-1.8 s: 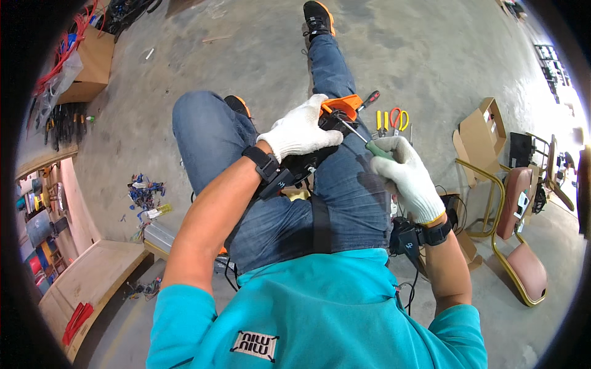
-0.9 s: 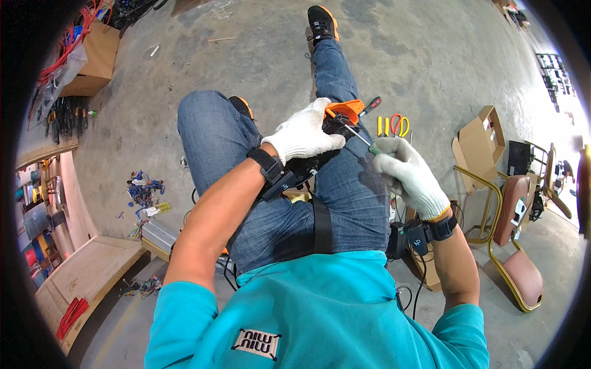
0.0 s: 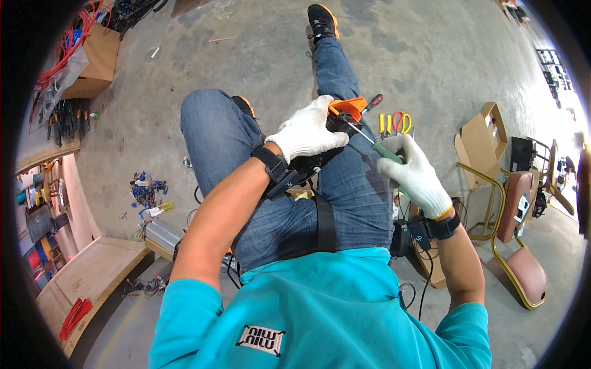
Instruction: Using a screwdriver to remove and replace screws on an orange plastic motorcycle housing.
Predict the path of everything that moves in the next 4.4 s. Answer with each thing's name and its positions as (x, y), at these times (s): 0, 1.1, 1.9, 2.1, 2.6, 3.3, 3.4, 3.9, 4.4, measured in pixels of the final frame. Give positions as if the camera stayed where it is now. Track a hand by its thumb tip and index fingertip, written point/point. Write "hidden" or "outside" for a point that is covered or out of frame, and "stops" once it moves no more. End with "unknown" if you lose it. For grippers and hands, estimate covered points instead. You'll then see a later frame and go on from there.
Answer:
right hand: (382, 159)/(383, 152) (378, 155)/(382, 140) (386, 151)/(386, 136) (382, 148)/(375, 145) (381, 155)/(385, 138) (381, 154)/(384, 136) (383, 152)/(384, 131) (383, 138)/(370, 138) (377, 154)/(383, 139)

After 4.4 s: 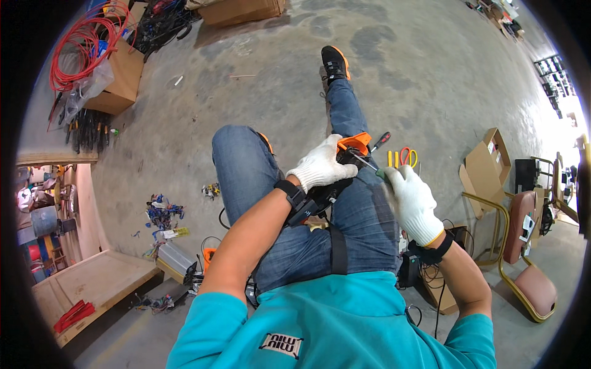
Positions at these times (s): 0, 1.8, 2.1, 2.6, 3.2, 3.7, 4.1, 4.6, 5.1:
narrow orange housing with black insert: (344, 159) (360, 148) (364, 150) (347, 157) stops
right hand: (384, 186)/(389, 172) (399, 168)/(391, 151) (405, 178)/(393, 159) (387, 185)/(387, 171) (384, 174)/(381, 167) (384, 182)/(386, 166) (383, 174)/(377, 174) (385, 179)/(387, 164) (386, 172)/(380, 177)

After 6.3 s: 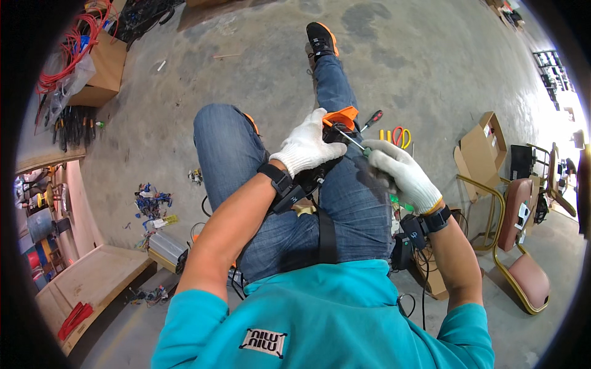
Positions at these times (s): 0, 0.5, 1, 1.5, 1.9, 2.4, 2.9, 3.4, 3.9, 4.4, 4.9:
green-handled screwdriver: (365, 150) (359, 143) (365, 152) (366, 133) hidden hidden hidden (168, 129) (187, 152) (180, 178) (186, 176)
narrow orange housing with black insert: (331, 135) (331, 135) (332, 134) (298, 122) (248, 143) (231, 121) (133, 151) (121, 257) (161, 296) (205, 298) (208, 287)
left hand: (343, 148)/(322, 112) (342, 149)/(321, 112) (344, 145)/(322, 111) (292, 97)/(295, 81) (216, 105)/(235, 73) (134, 178)/(143, 111) (152, 170)/(167, 144) (123, 253)/(129, 242) (163, 293)/(167, 294) (208, 294)/(215, 297) (214, 285)/(221, 291)
right hand: (376, 157)/(363, 149) (376, 165)/(364, 142) (376, 153)/(360, 147) (358, 141)/(357, 140) (365, 129)/(348, 138) (359, 97)/(341, 88) (206, 136)/(202, 97) (155, 140)/(162, 138) (179, 161)/(185, 160) (179, 189)/(186, 183) (186, 189)/(194, 180)

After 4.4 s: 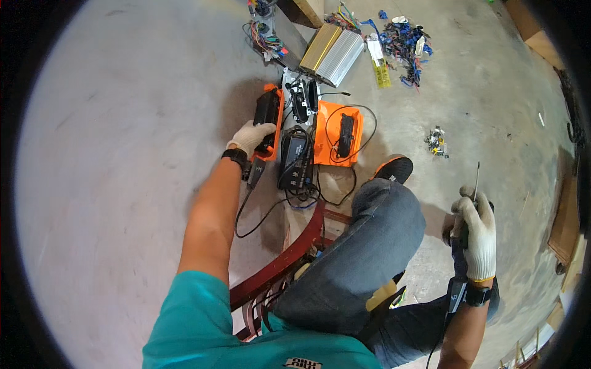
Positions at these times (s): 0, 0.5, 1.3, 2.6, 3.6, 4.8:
green-handled screwdriver: (475, 200) (469, 201) (465, 199) (465, 205) (462, 212) (461, 216)
narrow orange housing with black insert: (268, 122) (281, 119) (301, 82) (325, 46) stops
left hand: (274, 126)/(265, 127) (284, 128)/(272, 130) (300, 96)/(286, 94) (315, 105)/(304, 108) (352, 150)/(331, 140) (345, 137)/(341, 134)
right hand: (466, 199)/(462, 192) (458, 197)/(457, 194) (454, 200)/(454, 195) (452, 205)/(454, 197) (451, 214)/(453, 207) (450, 219)/(455, 208)

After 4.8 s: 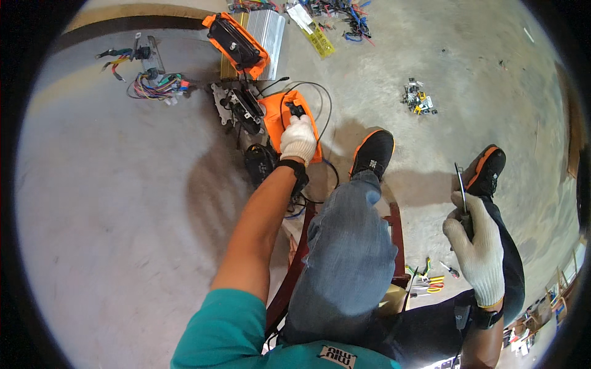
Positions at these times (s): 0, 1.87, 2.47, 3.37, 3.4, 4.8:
green-handled screwdriver: (465, 214) outside (519, 338) (510, 329) (509, 328) (506, 296)
wide orange housing with tail light and cable: (292, 125) hidden outside outside outside (444, 336)

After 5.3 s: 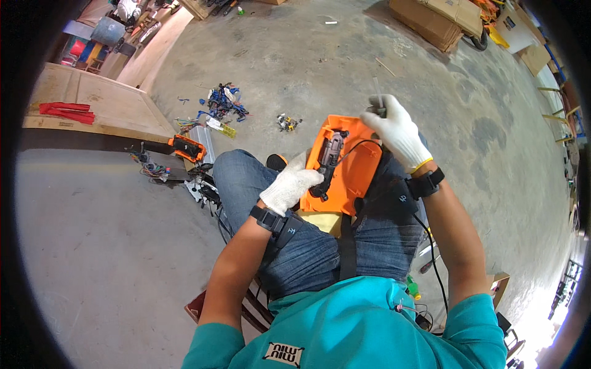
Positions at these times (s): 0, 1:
green-handled screwdriver: (381, 111) (335, 164)
wide orange housing with tail light and cable: (342, 166) (321, 138)
left hand: (320, 176)/(331, 157) (300, 154)/(304, 142)
right hand: (365, 118)/(373, 107) (341, 176)/(338, 163)

